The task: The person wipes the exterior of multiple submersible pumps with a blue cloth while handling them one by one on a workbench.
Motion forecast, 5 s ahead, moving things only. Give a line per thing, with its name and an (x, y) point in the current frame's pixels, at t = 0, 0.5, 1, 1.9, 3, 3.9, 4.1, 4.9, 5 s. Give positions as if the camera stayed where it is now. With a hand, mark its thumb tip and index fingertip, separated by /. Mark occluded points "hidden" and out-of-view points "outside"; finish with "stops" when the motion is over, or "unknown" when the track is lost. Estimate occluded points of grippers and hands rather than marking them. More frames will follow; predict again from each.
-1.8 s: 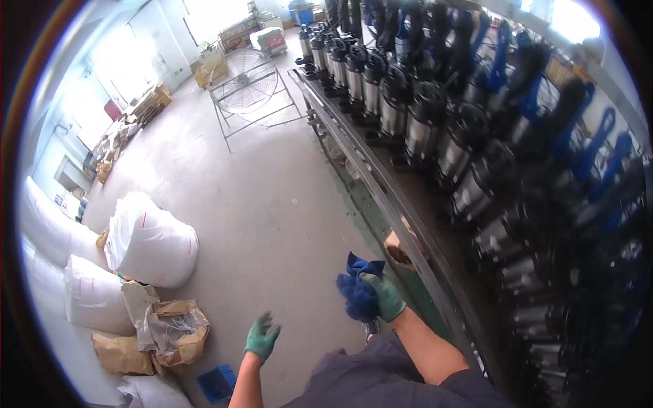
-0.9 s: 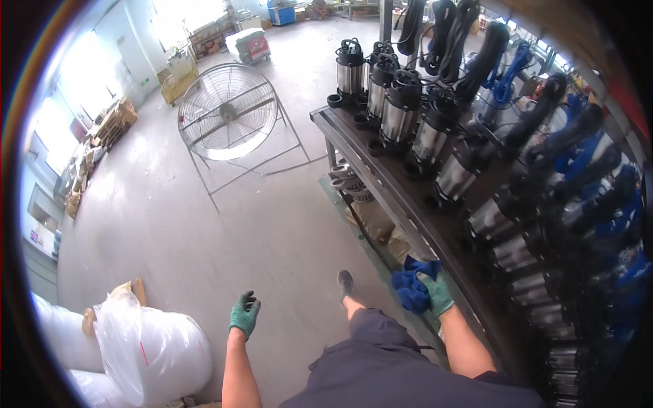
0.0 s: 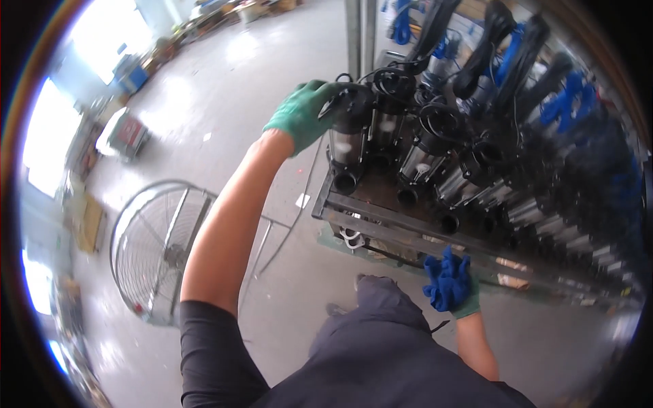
blue cloth: (447, 279) (387, 222) (353, 164) (344, 140) (340, 159) (299, 151) (335, 146) (337, 146) (320, 144)
black and steel submersible pump: (349, 133) (348, 140) (338, 137) (335, 127) (317, 148) (296, 157) (302, 168) (327, 170) (328, 168)
left hand: (341, 110)/(340, 89) (364, 101)/(362, 94) (348, 93)/(349, 89) (346, 91)/(348, 87) (314, 126)/(316, 119) (273, 158)/(278, 149) (272, 164)/(284, 158) (296, 172)/(302, 169) (303, 170)/(310, 165)
right hand: (468, 257)/(446, 247) (405, 221)/(402, 209) (341, 161)/(362, 156) (336, 147)/(359, 142) (336, 164)/(352, 152) (314, 161)/(315, 141) (335, 146)/(335, 136) (340, 145)/(329, 141) (328, 143)/(322, 141)

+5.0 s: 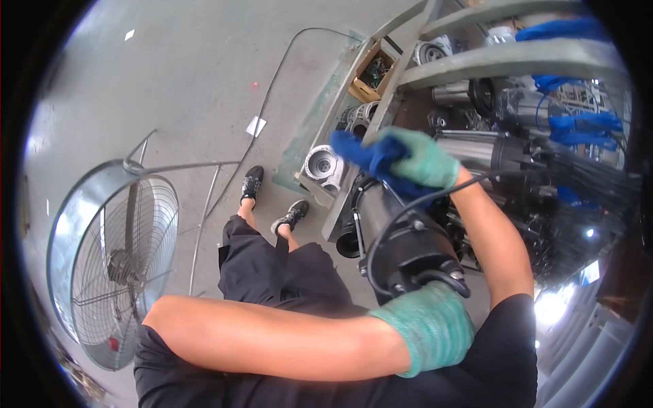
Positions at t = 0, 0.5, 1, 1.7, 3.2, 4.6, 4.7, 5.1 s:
blue cloth: (375, 159) (358, 204) (362, 152) (408, 184) (394, 210) (467, 267) (460, 232) (477, 287)
black and steel submersible pump: (400, 237) (426, 243) (423, 240) (367, 236) (488, 241) (521, 271) (529, 264) (517, 274)
left hand: (429, 339)/(435, 330) (451, 341)/(455, 333) (457, 340)/(463, 339) (375, 330)/(402, 333) (479, 178)/(473, 165) (562, 248)/(556, 195) (570, 255)/(554, 190) (579, 235)/(559, 188)
right hand: (393, 168)/(377, 152) (378, 198)/(367, 191) (368, 165)/(357, 160) (406, 199)/(406, 182) (376, 226)/(392, 208) (463, 270)/(497, 250) (450, 240)/(492, 224) (474, 282)/(507, 262)

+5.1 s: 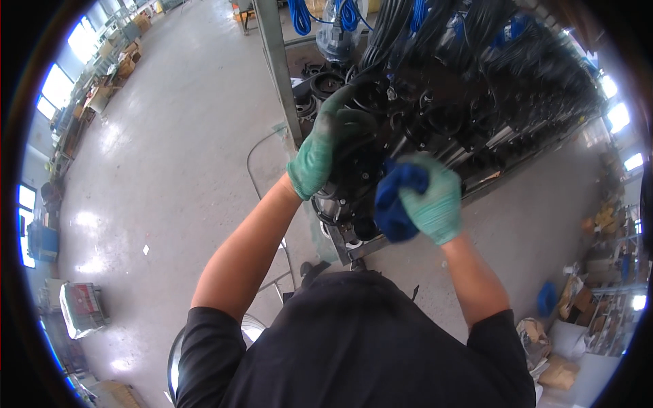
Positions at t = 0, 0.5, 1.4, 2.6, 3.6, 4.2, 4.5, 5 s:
blue cloth: (398, 199) (325, 166) (370, 125) (321, 137) (414, 148) (376, 224) (343, 216) (357, 221)
black and steel submersible pump: (349, 171) (329, 190) (333, 171) (335, 184) (337, 179) (344, 184) (346, 185) (350, 186)
left hand: (317, 112)/(347, 89) (251, 165)/(279, 143) (351, 209)/(321, 165) (360, 199)/(321, 160) (328, 205)/(319, 159) (360, 143)/(364, 137) (366, 141)/(372, 134) (367, 143)/(374, 137)
right hand: (396, 198)/(392, 162) (339, 175)/(327, 152) (364, 125)/(366, 127) (323, 145)/(320, 147) (414, 144)/(411, 129) (386, 226)/(394, 216) (339, 229)/(350, 212) (361, 239)/(368, 223)

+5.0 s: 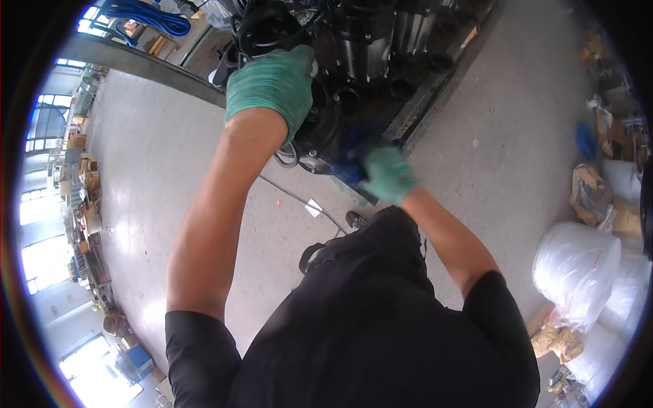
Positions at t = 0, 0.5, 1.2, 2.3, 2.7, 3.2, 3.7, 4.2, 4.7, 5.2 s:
blue cloth: (356, 155) (400, 107) (373, 159) (389, 159) (386, 170) (407, 144) (300, 91) (289, 73) (301, 80) (323, 92)
black and steel submersible pump: (314, 131) (321, 137) (315, 137) (310, 136) (324, 130) (357, 135) (347, 142) stops
black and steel submersible pump: (276, 36) (276, 36) (276, 36) (276, 36) (276, 36) (276, 36) (272, 44) (267, 44) (262, 50) (288, 48)
left hand: (297, 76)/(301, 64) (302, 74)/(303, 63) (297, 90)/(302, 73) (309, 118)/(292, 102) (308, 100)/(296, 94) (358, 112)/(346, 96) (262, 26)/(253, 10) (258, 8)/(255, 2) (250, 25)/(247, 11) (267, 25)/(261, 13)
right hand: (373, 170)/(368, 150) (380, 130)/(386, 123) (368, 189)/(365, 179) (378, 150)/(372, 145) (368, 173)/(350, 150) (400, 141)/(389, 118) (312, 99)/(306, 63) (282, 81)/(300, 40) (295, 72)/(295, 46) (309, 102)/(317, 61)

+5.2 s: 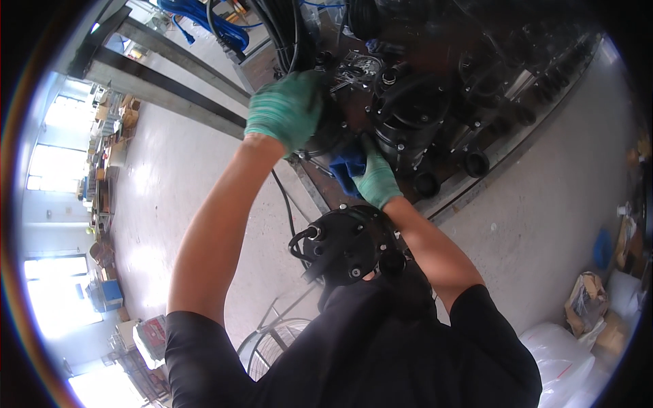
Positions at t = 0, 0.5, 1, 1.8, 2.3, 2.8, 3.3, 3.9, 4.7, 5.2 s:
blue cloth: (348, 169) (325, 127) (338, 145) (342, 135) (345, 127) (334, 133) (305, 153) (209, 134) (308, 161) (306, 131)
black and steel submersible pump: (321, 131) (294, 140) (295, 142) (291, 155) (288, 142) (304, 146) (299, 141) (268, 167) (290, 148) (312, 142)
left hand: (306, 100)/(304, 80) (264, 106)/(268, 92) (264, 105)/(264, 89) (272, 111)/(266, 106) (273, 94)/(272, 80) (307, 97)/(308, 73) (298, 103)/(305, 92) (190, 166)/(178, 137) (309, 165)/(299, 151) (313, 148)/(300, 134)
right hand: (332, 177)/(353, 134) (325, 128)/(325, 115) (327, 129)/(328, 116) (295, 95)/(298, 92) (330, 102)/(332, 95) (337, 151)/(328, 117) (320, 151)/(300, 129) (254, 130)/(222, 118) (276, 90)/(285, 81) (293, 75)/(301, 73)

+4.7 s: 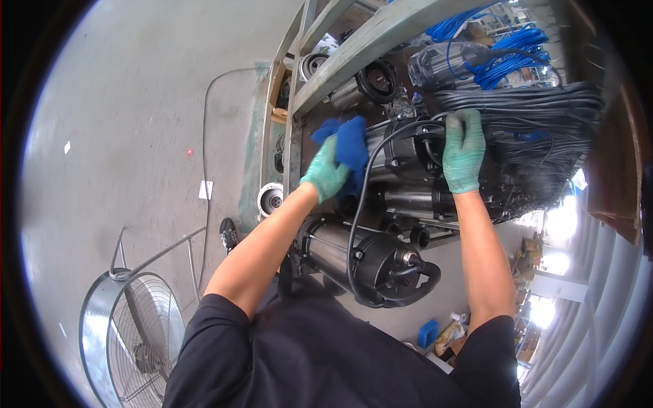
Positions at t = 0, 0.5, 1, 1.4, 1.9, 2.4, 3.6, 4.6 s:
blue cloth: (347, 148) (384, 133) (340, 156) (342, 146) (337, 146) (335, 161) (360, 138) (320, 153)
black and steel submersible pump: (400, 151) (400, 156) (389, 152) (387, 150) (391, 146) (392, 148) (413, 135) (398, 137)
left hand: (347, 153)/(345, 131) (372, 148)/(374, 127) (343, 167)/(338, 148) (343, 172)/(348, 142) (346, 167)/(340, 134) (337, 185)/(338, 158) (365, 119)/(369, 122) (320, 166)/(321, 154)
right hand: (448, 112)/(451, 112) (461, 119)/(458, 120) (469, 125)/(461, 125) (466, 124)/(459, 123) (461, 118)/(456, 118) (456, 121)/(450, 121) (449, 128)/(448, 131) (454, 123)/(449, 128)

